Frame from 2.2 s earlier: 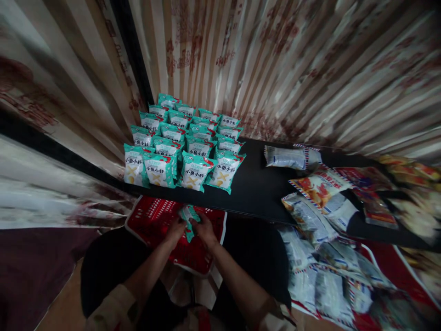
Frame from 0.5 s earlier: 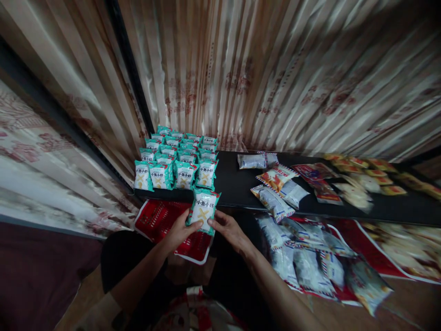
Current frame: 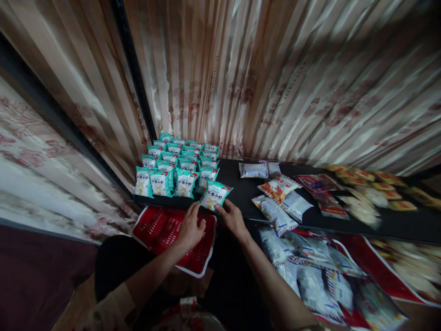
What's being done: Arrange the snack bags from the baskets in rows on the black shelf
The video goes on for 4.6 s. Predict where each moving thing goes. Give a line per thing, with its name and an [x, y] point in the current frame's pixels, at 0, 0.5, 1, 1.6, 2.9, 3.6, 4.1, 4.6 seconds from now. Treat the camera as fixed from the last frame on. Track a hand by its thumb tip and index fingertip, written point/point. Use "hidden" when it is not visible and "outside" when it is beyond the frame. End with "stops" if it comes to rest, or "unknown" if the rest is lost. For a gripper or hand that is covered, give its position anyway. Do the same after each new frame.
teal and white snack bag: [215, 196] [210, 191] stops
left hand: [202, 220]/[200, 203] [205, 217]/[204, 200] [205, 214]/[204, 198] [202, 214]/[202, 198] [205, 208]/[209, 205] [203, 209]/[209, 206] [203, 209]/[209, 201] [202, 210]/[208, 202]
right hand: [216, 205]/[216, 201] [213, 199]/[213, 193] [215, 197]/[214, 192] [210, 195]/[211, 191] [223, 179]/[221, 177] [216, 167]/[214, 163] stops

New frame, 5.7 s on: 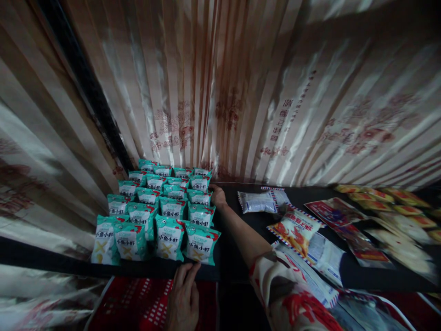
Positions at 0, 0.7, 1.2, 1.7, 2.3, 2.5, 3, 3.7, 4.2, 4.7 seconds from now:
left hand: [190, 284]/[199, 265] [189, 287]/[199, 265] [187, 298]/[200, 265] [187, 299]/[200, 264] [189, 297]/[200, 264] [191, 294]/[200, 263] [192, 292]/[199, 263] [201, 284]/[200, 266] [198, 285]/[200, 269] [183, 295]/[189, 277]
right hand: [207, 192]/[205, 188] [215, 193]/[214, 189] [207, 215]/[206, 206] [206, 221]/[202, 210] [203, 217]/[202, 211] [204, 215]/[203, 210] [208, 213]/[207, 208] [204, 231]/[204, 222] [223, 238]/[217, 231] [202, 258]/[204, 245]

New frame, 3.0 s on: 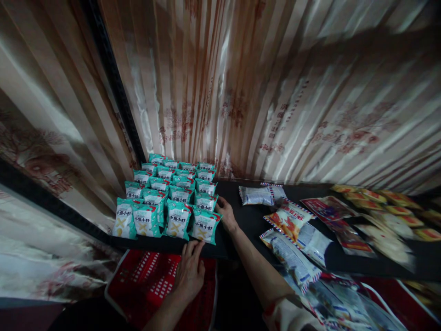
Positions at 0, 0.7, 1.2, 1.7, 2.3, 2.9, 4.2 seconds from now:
left hand: [197, 262]/[203, 241] [205, 254]/[204, 242] [202, 255]/[204, 244] [190, 262]/[195, 249] [172, 252]/[172, 237] [162, 252]/[164, 236] [145, 234]/[133, 220]
right hand: [212, 200]/[211, 197] [209, 213]/[208, 207] [225, 219]/[220, 215] [206, 234]/[208, 226] [206, 232]/[208, 223] [205, 235]/[212, 222] [218, 255]/[225, 243]

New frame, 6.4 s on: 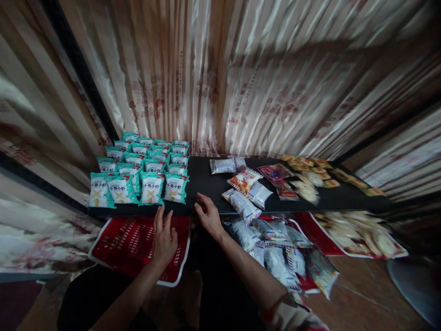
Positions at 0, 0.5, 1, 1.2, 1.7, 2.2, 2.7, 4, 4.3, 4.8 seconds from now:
orange and white snack bag with striped edges: [244, 180] [246, 180] [243, 177] [243, 179] [230, 162] [210, 166] [218, 161] [198, 153] stops
left hand: [171, 228]/[174, 211] [189, 233]/[193, 217] [193, 237]/[200, 222] [197, 233]/[205, 220] [199, 223]/[207, 214] [200, 223]/[207, 215] [210, 202]/[214, 192] [202, 166]/[197, 162] [202, 166]/[197, 161] [215, 186]/[215, 178]
right hand: [197, 204]/[196, 194] [247, 189]/[247, 182] [247, 179]/[262, 175] [243, 178]/[260, 174] [231, 162]/[236, 161] [212, 167]/[216, 163] [221, 161]/[222, 161] [200, 155]/[200, 153] stops

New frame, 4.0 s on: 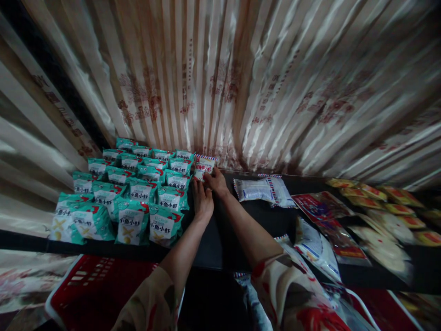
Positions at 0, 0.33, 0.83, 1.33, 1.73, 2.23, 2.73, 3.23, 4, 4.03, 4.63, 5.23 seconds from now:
left hand: [208, 189]/[202, 181] [206, 190]/[202, 181] [222, 233]/[223, 217] [83, 279]/[102, 265] [33, 242]/[45, 226] [62, 190]/[72, 180] [71, 184]/[79, 177] [59, 187]/[69, 179] [56, 200]/[53, 187] [56, 200]/[53, 187] [59, 201]/[52, 189] [38, 230]/[49, 211]

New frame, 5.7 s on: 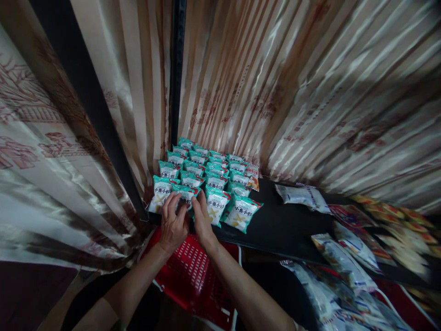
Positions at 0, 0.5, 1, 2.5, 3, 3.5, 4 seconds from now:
left hand: [185, 212]/[190, 205] [187, 212]/[190, 207] [197, 218]/[204, 209] [195, 213]/[202, 205] [196, 213]/[203, 205] [200, 222]/[209, 217] [192, 229]/[200, 226]
right hand: [194, 197]/[200, 191] [198, 203]/[206, 186] [203, 166]/[203, 167] unknown

